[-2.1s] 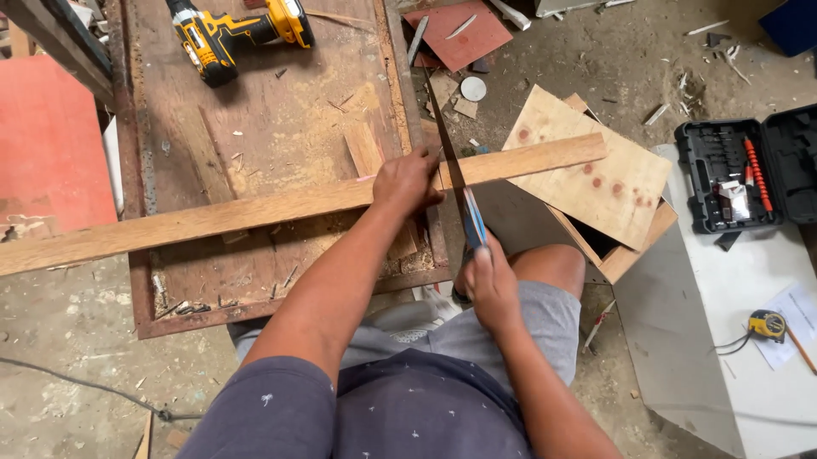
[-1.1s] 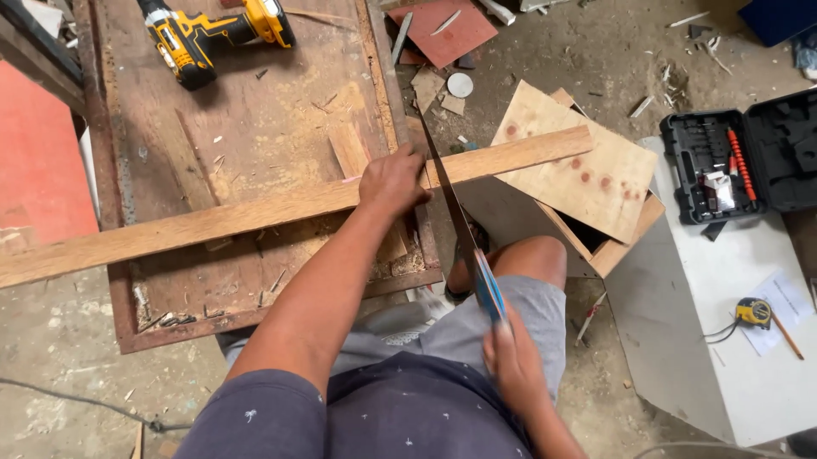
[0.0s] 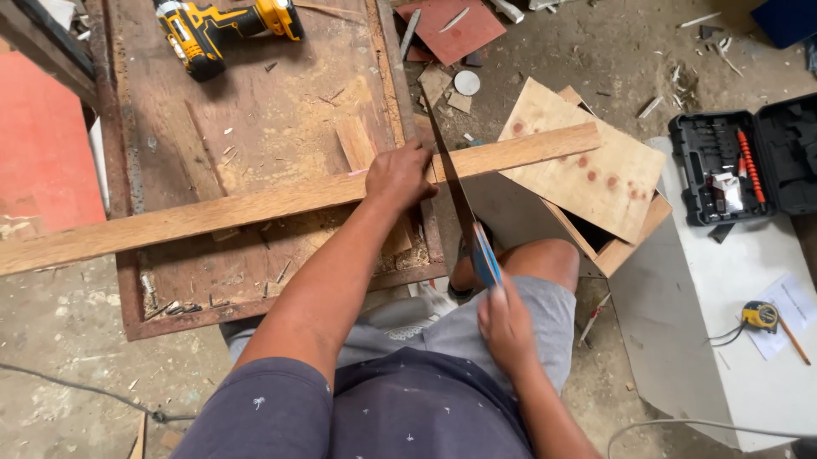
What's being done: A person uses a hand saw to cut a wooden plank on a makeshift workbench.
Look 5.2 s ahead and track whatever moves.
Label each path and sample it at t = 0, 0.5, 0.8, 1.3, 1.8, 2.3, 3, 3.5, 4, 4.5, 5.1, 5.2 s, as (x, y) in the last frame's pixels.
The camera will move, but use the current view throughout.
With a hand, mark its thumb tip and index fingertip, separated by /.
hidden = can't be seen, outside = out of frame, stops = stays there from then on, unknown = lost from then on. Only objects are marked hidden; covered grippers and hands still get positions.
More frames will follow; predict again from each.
hand saw with blue handle: (470, 227) (487, 284) (460, 188) (492, 296) (459, 188) (453, 179) (470, 238) (468, 239) (469, 241) (473, 246) (472, 247) (481, 266)
long light wooden plank: (300, 198) (300, 197) (297, 194) (300, 198) (298, 196) (298, 195) (290, 200) (289, 198) (284, 205) (284, 205) (292, 203) (297, 199)
bunch of dark weathered wooden beams: (46, 46) (46, 46) (46, 46) (46, 46) (46, 46) (46, 46) (46, 46) (46, 46) (53, 235) outside hidden hidden
left hand: (440, 192)/(434, 145) (445, 190)/(432, 160) (441, 197)/(427, 171) (428, 182)/(433, 171) (440, 176)/(425, 150) (441, 196)/(425, 171) (440, 189)/(429, 138) (441, 190)/(428, 140) (112, 258)/outside outside (443, 198)/(429, 143) (445, 199)/(429, 150)
right hand: (499, 287)/(478, 275) (522, 364)/(499, 337) (491, 248)/(476, 225) (529, 377)/(504, 348) (487, 253)/(467, 238) (477, 245)/(467, 220) (496, 313)/(483, 287) (495, 315)/(486, 285) (496, 321)/(481, 299) (499, 323)/(484, 297) (496, 326)/(493, 291) (503, 348)/(505, 309)

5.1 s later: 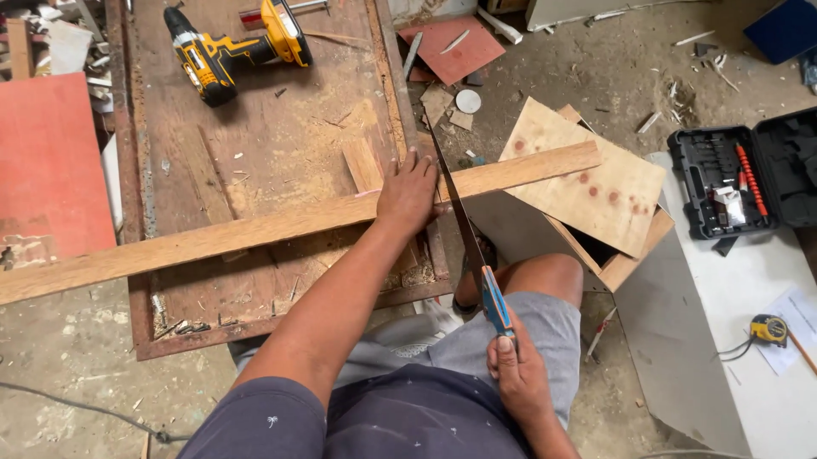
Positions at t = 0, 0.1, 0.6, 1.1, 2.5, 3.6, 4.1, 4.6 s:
hand saw with blue handle: (479, 261) (488, 280) (456, 182) (488, 278) (502, 315) (457, 186) (485, 267) (493, 293)
left hand: (449, 214)/(434, 160) (451, 214)/(435, 166) (442, 216)/(434, 177) (444, 214)/(436, 175) (444, 213)/(435, 175) (448, 211)/(439, 161) (445, 214)/(436, 180) (443, 215)/(435, 172)
right hand: (505, 340)/(501, 306) (512, 362)/(513, 324) (466, 247)/(477, 216) (502, 354)/(512, 323) (513, 400)/(527, 362) (469, 254)/(476, 223) (498, 337)/(508, 307) (506, 370)/(517, 334)

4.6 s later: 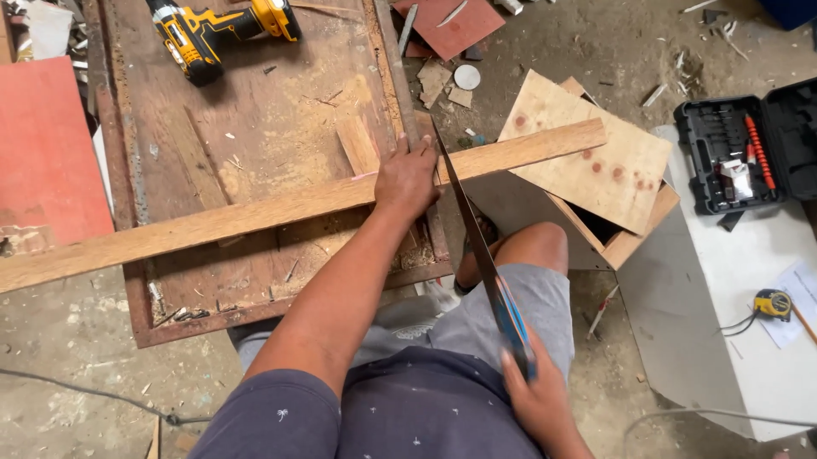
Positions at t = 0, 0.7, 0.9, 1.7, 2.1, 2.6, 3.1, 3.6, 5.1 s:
hand saw with blue handle: (489, 274) (474, 238) (500, 310) (503, 298) (467, 195) (470, 217) (499, 304) (464, 204) (463, 191)
left hand: (438, 195)/(428, 150) (435, 196)/(427, 157) (442, 190)/(429, 167) (440, 191)/(432, 164) (438, 196)/(429, 152) (436, 191)/(429, 143) (442, 191)/(431, 169) (436, 196)/(428, 154) (437, 197)/(429, 154)
right hand: (502, 350)/(513, 315) (484, 310)/(496, 276) (516, 384)/(525, 351) (519, 375)/(523, 350) (476, 266)/(485, 235) (484, 287)/(493, 258) (515, 379)/(523, 345) (477, 278)/(486, 245) (473, 264)/(482, 233)

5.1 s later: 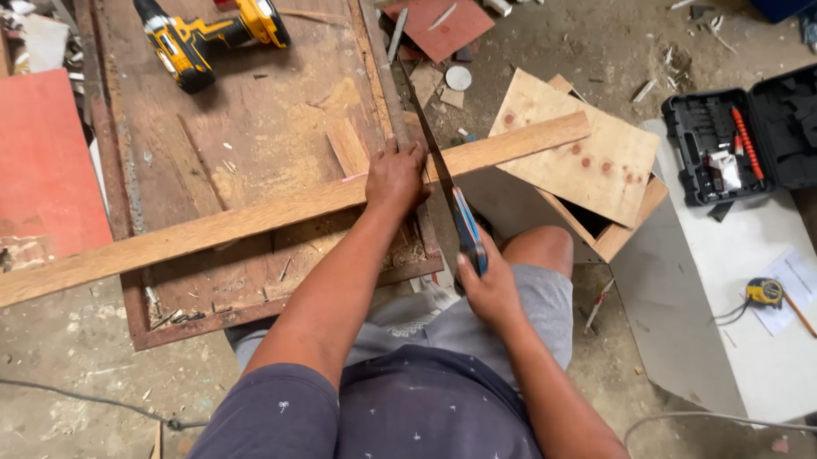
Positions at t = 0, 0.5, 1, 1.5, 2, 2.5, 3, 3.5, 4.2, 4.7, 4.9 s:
hand saw with blue handle: (451, 191) (460, 218) (494, 304) (443, 180) (463, 233) (496, 307) (440, 177) (475, 259) (484, 275) (490, 286) (489, 290)
right hand: (463, 262)/(471, 231) (475, 284)/(481, 255) (512, 377)/(517, 344) (459, 249)/(466, 217) (477, 302)/(486, 270) (515, 385)/(523, 351) (457, 245)/(464, 212) (492, 330)/(500, 297) (500, 344)/(508, 314) (504, 358)/(513, 324) (506, 359)/(515, 327)

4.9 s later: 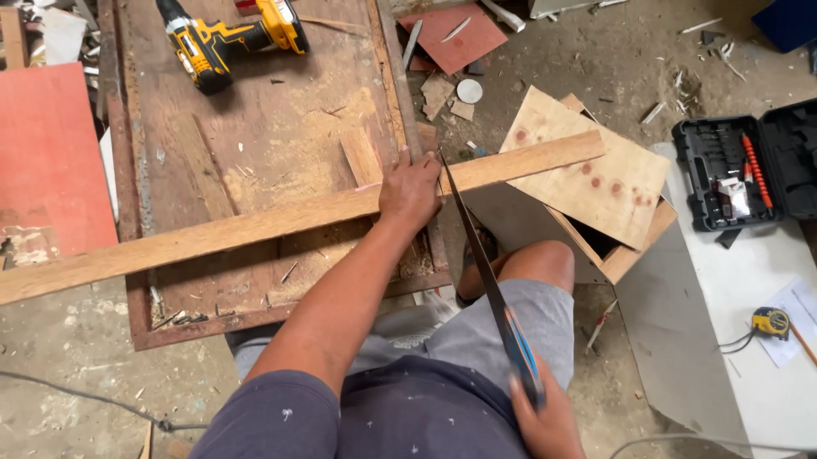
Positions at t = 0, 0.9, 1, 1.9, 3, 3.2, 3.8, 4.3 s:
hand saw with blue handle: (498, 303) (471, 222) (456, 175) (469, 223) (511, 323) (469, 213) (514, 332) (471, 212)
left hand: (442, 198)/(436, 166) (440, 203)/(434, 159) (437, 200)/(433, 164) (429, 200)/(433, 156) (443, 199)/(434, 186) (442, 206)/(438, 158) (444, 198)/(436, 183) (437, 201)/(432, 168)
right hand: (512, 374)/(522, 343) (482, 287)/(491, 259) (467, 242)/(476, 213) (479, 292)/(485, 265) (525, 400)/(538, 382) (481, 279)/(491, 273) (528, 405)/(536, 399) (485, 283)/(495, 270)

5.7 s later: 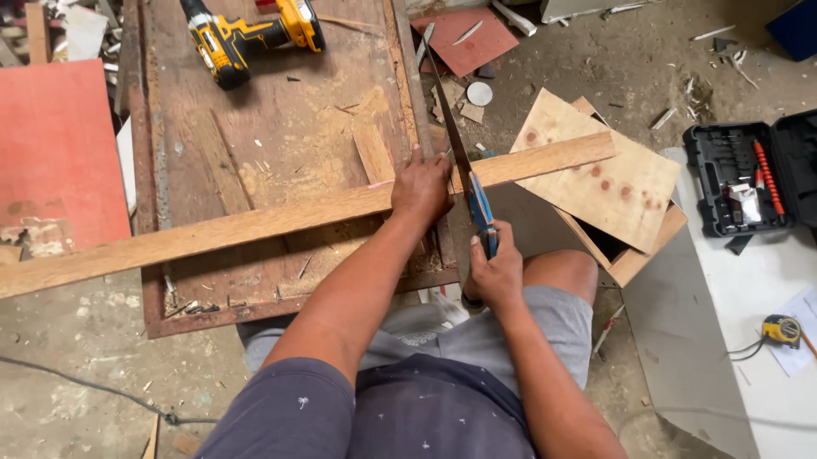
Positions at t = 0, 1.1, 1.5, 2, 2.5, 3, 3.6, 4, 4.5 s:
hand saw with blue handle: (466, 172) (513, 322) (469, 171) (513, 320) (480, 219) (474, 193) (475, 179) (468, 174) (526, 325)
long light wooden plank: (309, 212) (323, 202) (313, 207) (323, 205) (325, 204) (322, 206) (311, 212) (316, 213) (331, 207)
left hand: (450, 201)/(449, 156) (455, 200)/(447, 167) (449, 203)/(445, 166) (452, 192)/(450, 181) (442, 201)/(446, 161) (451, 201)/(445, 168) (457, 211)/(452, 174) (448, 194)/(446, 168) (453, 195)/(445, 191)
right hand: (479, 241)/(490, 231) (524, 402)/(538, 385) (480, 239)/(490, 229) (529, 397)/(542, 386) (493, 296)/(504, 283) (484, 263)/(495, 252) (484, 247)/(496, 234) (478, 236)/(488, 217) (546, 402)/(556, 385)

